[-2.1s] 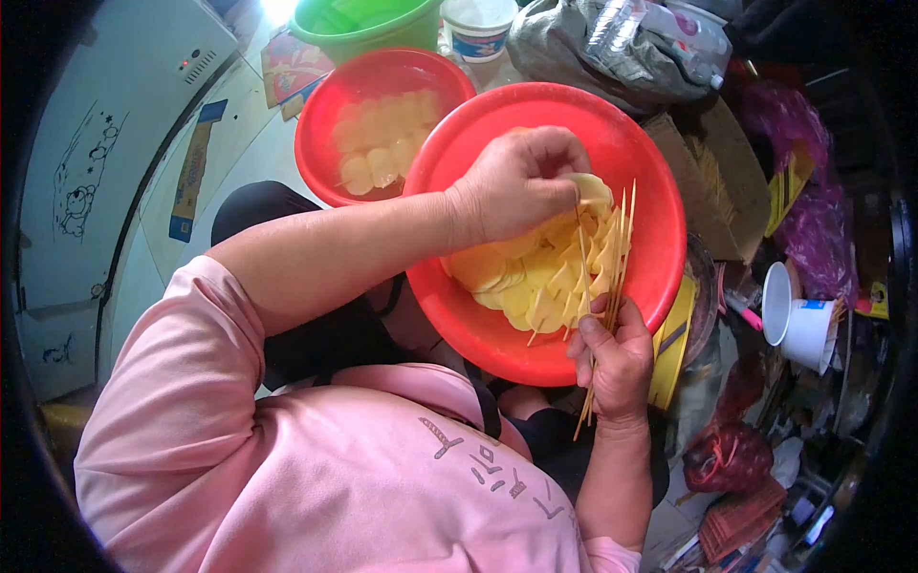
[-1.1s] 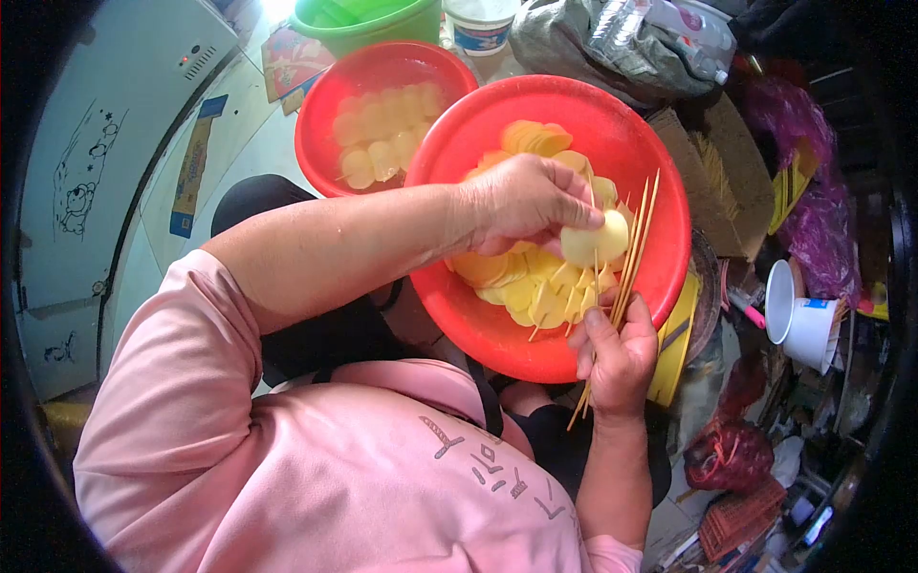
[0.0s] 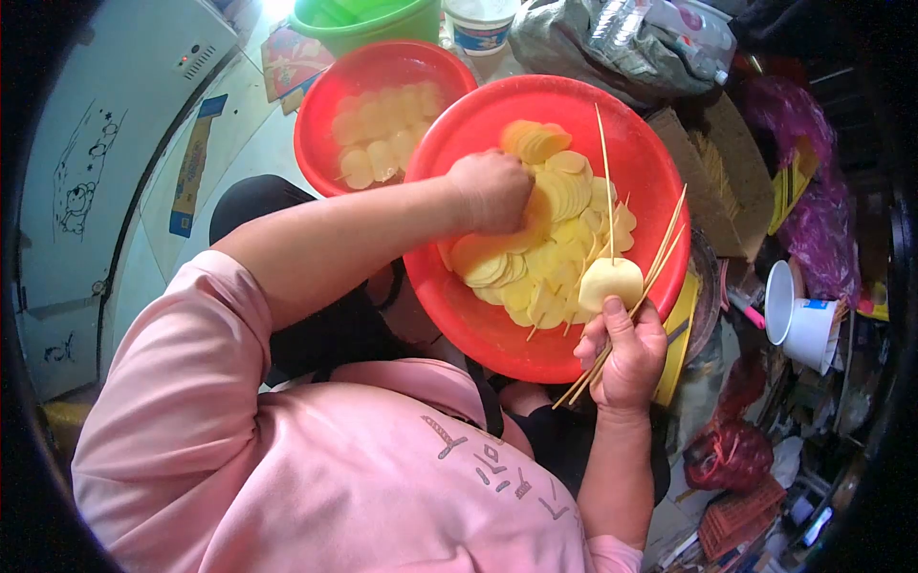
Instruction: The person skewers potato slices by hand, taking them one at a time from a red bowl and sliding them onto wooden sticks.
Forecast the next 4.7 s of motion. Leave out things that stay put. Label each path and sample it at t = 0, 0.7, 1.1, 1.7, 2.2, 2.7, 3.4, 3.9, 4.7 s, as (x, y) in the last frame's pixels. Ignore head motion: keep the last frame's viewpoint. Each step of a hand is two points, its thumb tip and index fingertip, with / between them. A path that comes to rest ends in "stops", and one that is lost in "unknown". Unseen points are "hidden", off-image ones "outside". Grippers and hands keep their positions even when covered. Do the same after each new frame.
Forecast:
wooden skewer: (610, 215) (582, 215) (577, 217) (581, 229) (583, 229) (589, 218) (578, 226) stops
potato slice: (611, 285) (593, 303) (593, 303) (594, 300) (590, 301) (596, 293) (591, 303) stops
potato slice: hidden (547, 107) (545, 92) (562, 123) (572, 153) (594, 245) (586, 255) stops
potato slice: hidden hidden hidden hidden hidden hidden hidden (536, 91) (558, 116)
left hand: (529, 217)/(520, 195) (552, 100)/(550, 92) (544, 83)/(534, 74) (559, 97)/(555, 98) (574, 128)/(570, 134) (593, 222)/(581, 225) (526, 187)/(523, 180) (539, 81)/(538, 72) (546, 102)/(554, 99)
right hand: (615, 295)/(608, 293) (598, 315)/(594, 309) (599, 316)/(595, 310) (597, 313)/(596, 312) (593, 313)/(592, 307) (602, 300)/(598, 298) (597, 312)/(593, 310) stops

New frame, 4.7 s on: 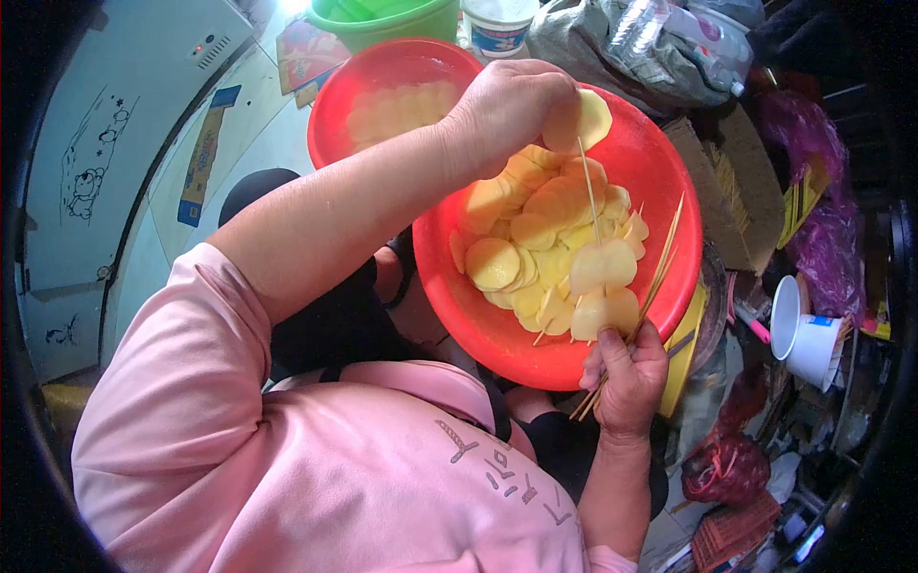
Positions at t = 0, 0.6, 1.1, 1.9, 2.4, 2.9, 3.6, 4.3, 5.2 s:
potato slice: (578, 122) (600, 179) (607, 215) (595, 223) stops
potato slice: hidden hidden hidden hidden hidden (559, 138) (550, 108) (567, 145) (573, 138)
left hand: (568, 107)/(575, 104) (605, 150)/(597, 155) (606, 179)/(594, 189) (502, 241)/(510, 233) (508, 252)/(513, 244) (560, 128)/(563, 129) (554, 90)/(552, 87) (568, 112)/(571, 113) (564, 100)/(565, 102)

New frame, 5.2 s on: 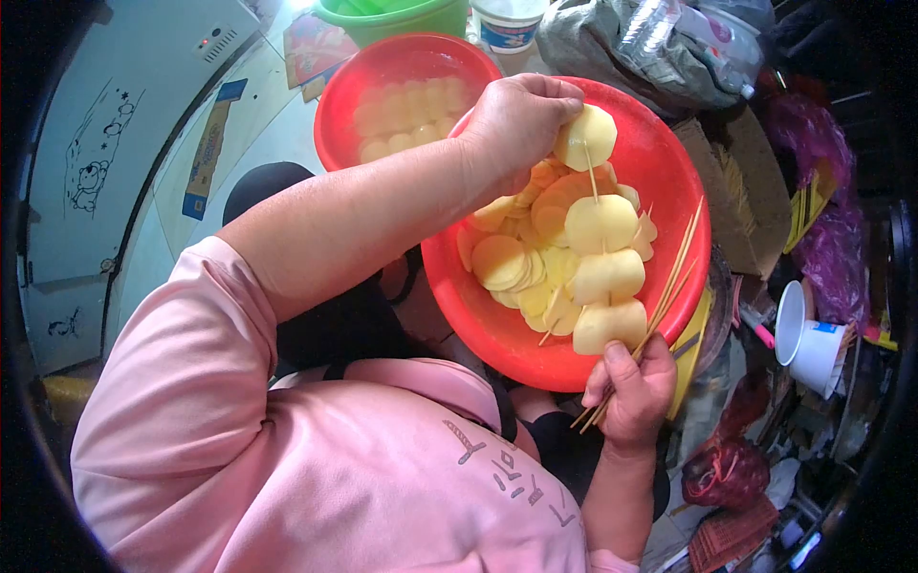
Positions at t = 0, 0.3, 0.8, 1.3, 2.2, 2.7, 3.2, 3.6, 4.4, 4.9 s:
bunch of wooden skewers: (667, 297) (661, 297) (679, 295) (691, 303) (670, 294) (674, 300) (664, 298) (667, 297) (688, 318) (674, 327)
wooden skewer: (604, 249) (604, 250) (625, 245) (641, 249) (610, 239) (615, 245) (609, 249) (614, 246) (661, 262) (649, 292)
potato slice: (610, 327) (607, 324) (627, 313) (640, 318) (618, 320) (625, 325) (614, 324) (617, 317) (655, 319) (643, 324)
potato slice: (607, 278) (605, 278) (628, 267) (643, 273) (615, 274) (622, 278) (612, 281) (617, 274) (661, 280) (650, 293)
potato slice: (601, 225) (604, 228) (623, 221) (640, 228) (608, 226) (615, 232) (609, 235) (612, 229) (662, 242) (653, 266)
potato slice: (585, 138) (592, 149) (616, 173) (635, 182) (600, 177) (607, 183) (604, 186) (606, 184) (666, 207) (655, 242)
potato slice: hidden hidden hidden hidden (584, 113) (592, 137) (595, 147) (600, 153) (664, 181) (656, 224)
left hand: (577, 99)/(578, 101) (588, 112)/(595, 132) (607, 128)/(609, 149) (554, 229)/(563, 209) (589, 123)/(585, 106) (598, 116)/(603, 119) (600, 130)/(601, 140) (606, 143)/(607, 144) (613, 164)/(600, 141) (556, 221)/(563, 203)
right hand: (613, 344)/(613, 327) (610, 339)/(608, 331) (634, 324)/(630, 320) (647, 330)/(641, 324) (625, 331)/(620, 326) (631, 336)/(627, 333) (619, 337)/(617, 331) (619, 331)/(619, 327) (657, 329)/(651, 325) (653, 349)/(641, 342)

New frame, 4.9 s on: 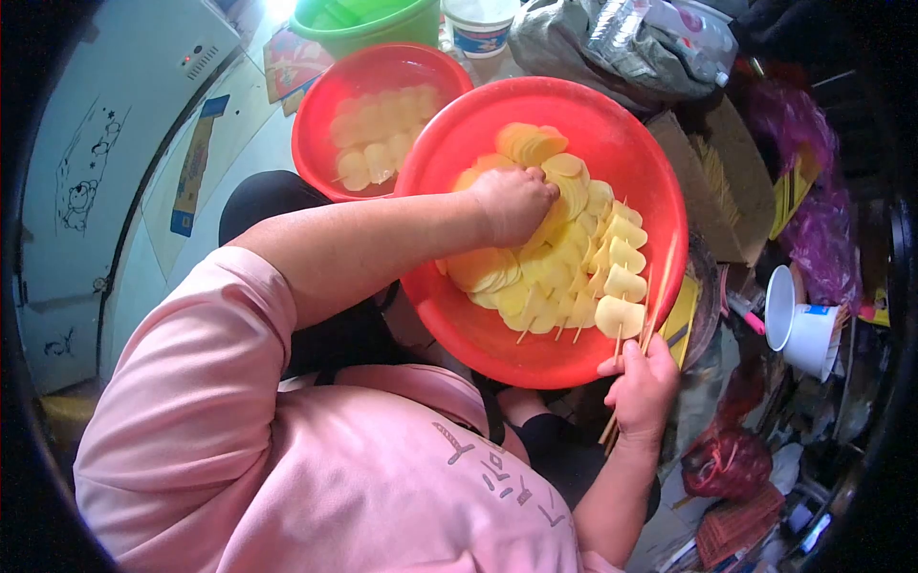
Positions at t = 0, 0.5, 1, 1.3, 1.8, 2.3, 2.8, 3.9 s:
bunch of wooden skewers: (653, 318) (620, 301) (602, 292) (602, 295) (602, 294) (609, 293) (610, 287) (621, 284)
wooden skewer: (624, 284) (596, 286) (596, 286) hidden hidden hidden hidden hidden
wooden skewer: hidden hidden hidden (583, 283) (580, 279) (586, 293) (584, 290) (582, 217)
potato slice: (620, 317) (583, 309) (583, 309) hidden hidden hidden hidden hidden
potato slice: (625, 285) (601, 286) (601, 286) hidden hidden hidden hidden hidden
potato slice: hidden hidden hidden (562, 211) (565, 206) (586, 226) (582, 226) (584, 245)
left hand: (527, 219)/(534, 201) (530, 226)/(538, 211) (535, 223)/(537, 218) (570, 197)/(569, 194) (584, 193)/(579, 191) (587, 234)/(593, 229) (595, 201)/(599, 199) (594, 225)/(584, 227)
right hand: (632, 341)/(620, 335) (608, 336)/(597, 324) (589, 327)/(576, 315) (584, 316)/(572, 303) (579, 316)/(582, 306) (584, 320)/(589, 314) (582, 320)/(586, 314) (588, 311)/(588, 304)

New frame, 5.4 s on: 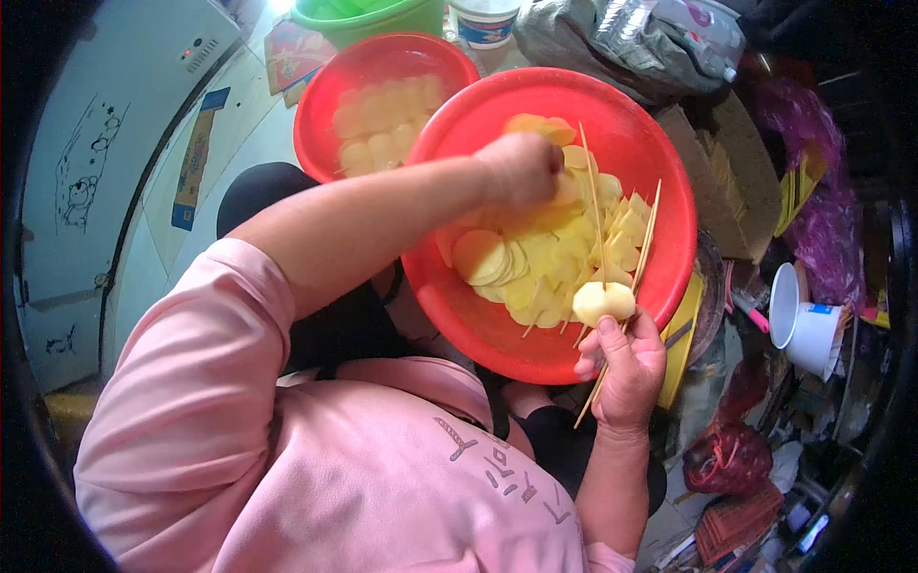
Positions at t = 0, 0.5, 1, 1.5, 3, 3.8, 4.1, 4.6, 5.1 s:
potato slice: hidden (562, 101) (576, 111) (579, 133) (615, 265) (601, 265) (606, 269) (599, 268) (612, 262)
potato slice: hidden hidden hidden hidden hidden (564, 95) (578, 118) (578, 130) (606, 217)
left hand: (542, 187)/(547, 176) (557, 95)/(560, 96) (566, 102)/(573, 102) (574, 102)/(574, 105) (560, 160)/(555, 158) (562, 78)/(555, 75) (577, 94)/(576, 95) (579, 96)/(580, 102) (615, 187)/(601, 199)

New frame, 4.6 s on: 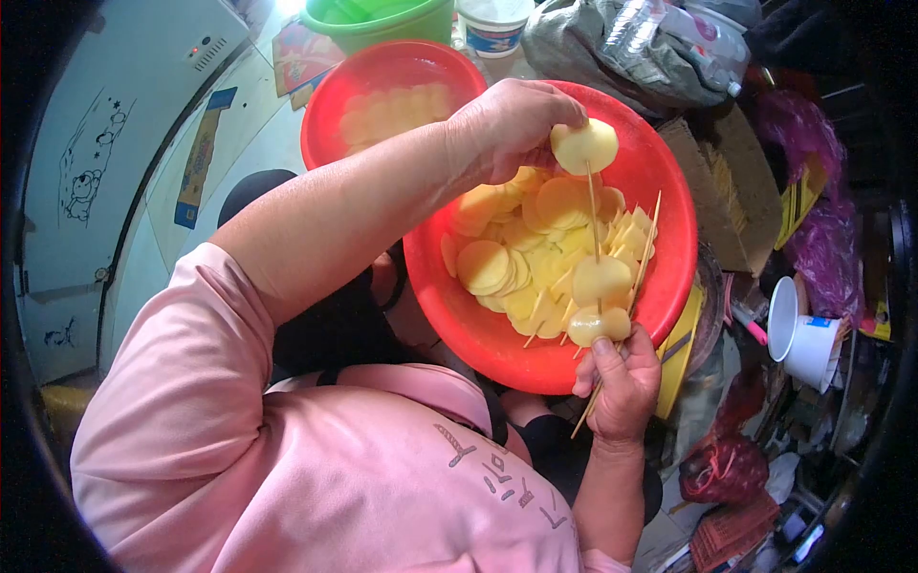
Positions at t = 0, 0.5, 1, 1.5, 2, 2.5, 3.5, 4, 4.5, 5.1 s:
bunch of wooden skewers: (637, 289) (645, 290) (675, 293) (664, 275) (645, 274) (648, 268) (646, 276) (651, 281) (675, 292) (667, 292)
wooden skewer: (595, 241) (608, 250) (636, 251) (618, 247) (605, 246) (596, 227) (600, 241) (610, 243) (634, 243) (619, 249)
potato slice: (600, 325) (608, 319) (634, 319) (620, 321) (608, 323) (605, 317) (604, 316) (609, 317) (634, 315) (625, 320)
potato slice: (601, 282) (613, 277) (639, 278) (623, 278) (607, 277) (603, 274) (604, 273) (613, 272) (638, 273) (626, 277)
potato slice: (584, 146) (609, 233) (637, 232) (614, 229) (599, 228) (595, 223) (599, 223) (608, 227) (635, 228) (618, 232)
potato slice: hidden hidden hidden hidden (578, 135) (570, 103) (591, 137) (605, 179) (630, 181) (611, 189)
left hand: (586, 113)/(587, 118) (619, 204)/(605, 215) (563, 204)/(552, 185) (562, 187)/(552, 183) (580, 125)/(574, 116) (570, 84)/(562, 78) (586, 104)/(586, 105) (606, 150)/(604, 157) (533, 159)/(524, 147) (517, 181)/(519, 173)
right hand: (604, 336)/(599, 323) (614, 328)/(609, 321) (641, 329)/(636, 321) (626, 330)/(622, 318) (612, 333)/(611, 322) (610, 330)/(605, 326) (607, 330)/(605, 326) (611, 327)/(608, 325) (642, 326)/(636, 320) (635, 330)/(626, 328)

